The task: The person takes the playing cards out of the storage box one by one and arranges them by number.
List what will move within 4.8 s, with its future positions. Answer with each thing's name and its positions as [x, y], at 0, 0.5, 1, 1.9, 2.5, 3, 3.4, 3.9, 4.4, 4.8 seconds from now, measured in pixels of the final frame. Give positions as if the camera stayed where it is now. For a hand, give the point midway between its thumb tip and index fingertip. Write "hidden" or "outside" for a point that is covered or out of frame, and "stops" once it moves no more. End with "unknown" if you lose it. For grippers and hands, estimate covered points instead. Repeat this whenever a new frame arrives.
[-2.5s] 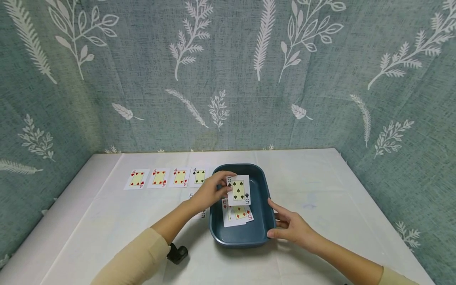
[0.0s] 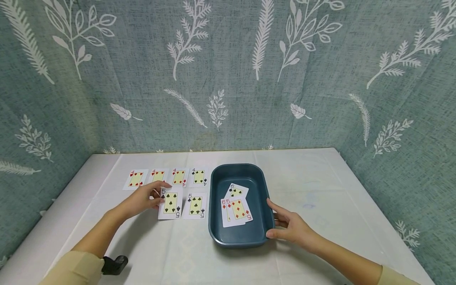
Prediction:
left hand: [163, 195] [165, 196] [167, 199] [166, 198] [179, 182] [202, 178] [221, 184] [238, 195] [237, 201] [234, 205]

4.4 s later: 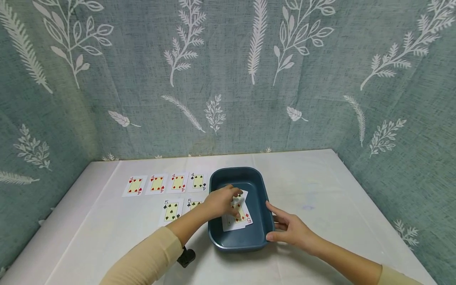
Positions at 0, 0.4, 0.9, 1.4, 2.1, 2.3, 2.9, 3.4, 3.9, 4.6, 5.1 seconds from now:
five of diamonds card: [239, 213] [239, 216] [239, 217] [241, 209] [235, 194] [230, 192] [202, 191] [171, 192] [150, 200] [142, 210] [144, 212]
left hand: [236, 205] [233, 208] [233, 209] [237, 201] [227, 183] [222, 181] [195, 180] [165, 181] [144, 189] [139, 199] [142, 202]

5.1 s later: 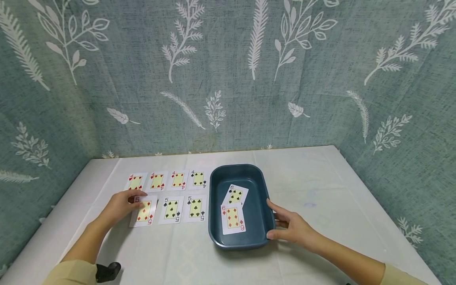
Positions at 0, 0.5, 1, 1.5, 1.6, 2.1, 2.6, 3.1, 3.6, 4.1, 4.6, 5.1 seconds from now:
left hand: [142, 200] [145, 200] [144, 199] [151, 184] [153, 182] [172, 176] [194, 175] [223, 186] [236, 202] [230, 211] [229, 214] [234, 206]

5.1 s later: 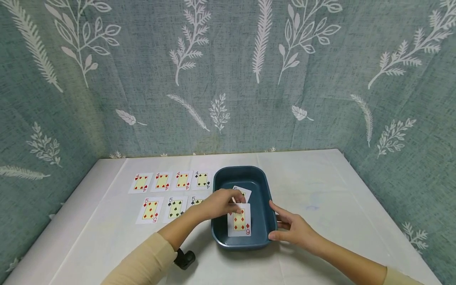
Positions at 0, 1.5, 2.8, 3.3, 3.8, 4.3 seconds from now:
six of diamonds card: [239, 219] [202, 222] [192, 243] stops
left hand: [237, 207] [200, 207] [192, 229] [193, 230] [197, 216] [210, 198]

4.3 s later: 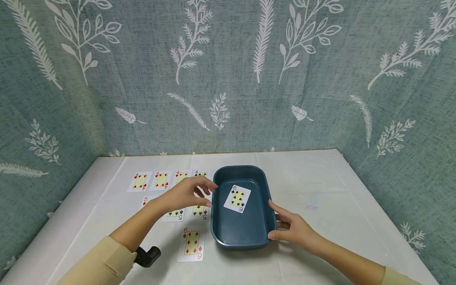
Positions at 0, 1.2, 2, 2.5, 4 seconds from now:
six of spades card: [237, 199] [237, 199] [236, 203] [241, 200] [227, 211]
left hand: [209, 197] [236, 190] [233, 196] [235, 188] [218, 196]

